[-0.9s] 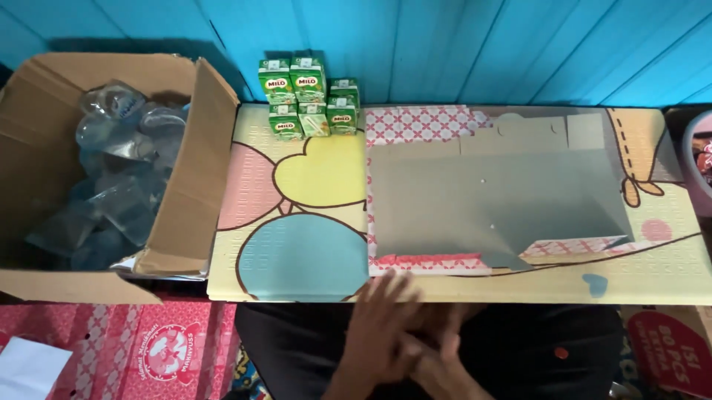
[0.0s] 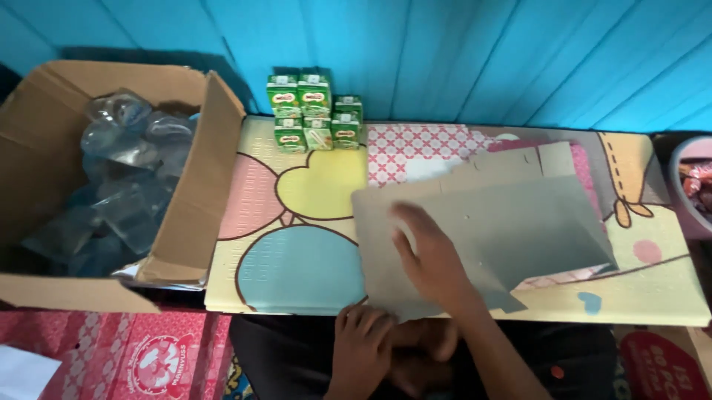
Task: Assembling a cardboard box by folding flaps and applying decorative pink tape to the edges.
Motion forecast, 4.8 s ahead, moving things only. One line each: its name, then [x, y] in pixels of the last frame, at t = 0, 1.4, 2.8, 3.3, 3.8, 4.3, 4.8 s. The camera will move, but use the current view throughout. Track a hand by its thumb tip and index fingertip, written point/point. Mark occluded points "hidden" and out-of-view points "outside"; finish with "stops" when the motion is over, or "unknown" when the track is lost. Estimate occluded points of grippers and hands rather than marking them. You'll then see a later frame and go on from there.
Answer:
left hand: [390, 333]/[396, 320] [365, 224]/[357, 233] [366, 226]/[361, 243] [366, 223]/[362, 236] stops
right hand: [395, 238]/[394, 212] [378, 224]/[376, 193] [379, 223]/[381, 190] [384, 231]/[392, 196] stops

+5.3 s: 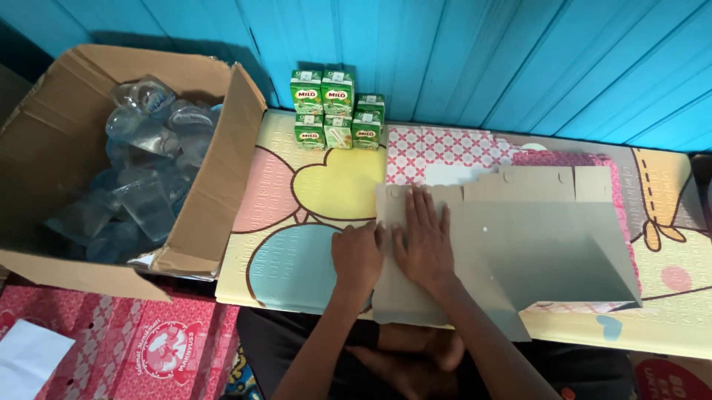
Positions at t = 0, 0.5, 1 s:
left hand: [381, 226]/[375, 228] [381, 232]/[376, 238] [381, 234]/[375, 247]

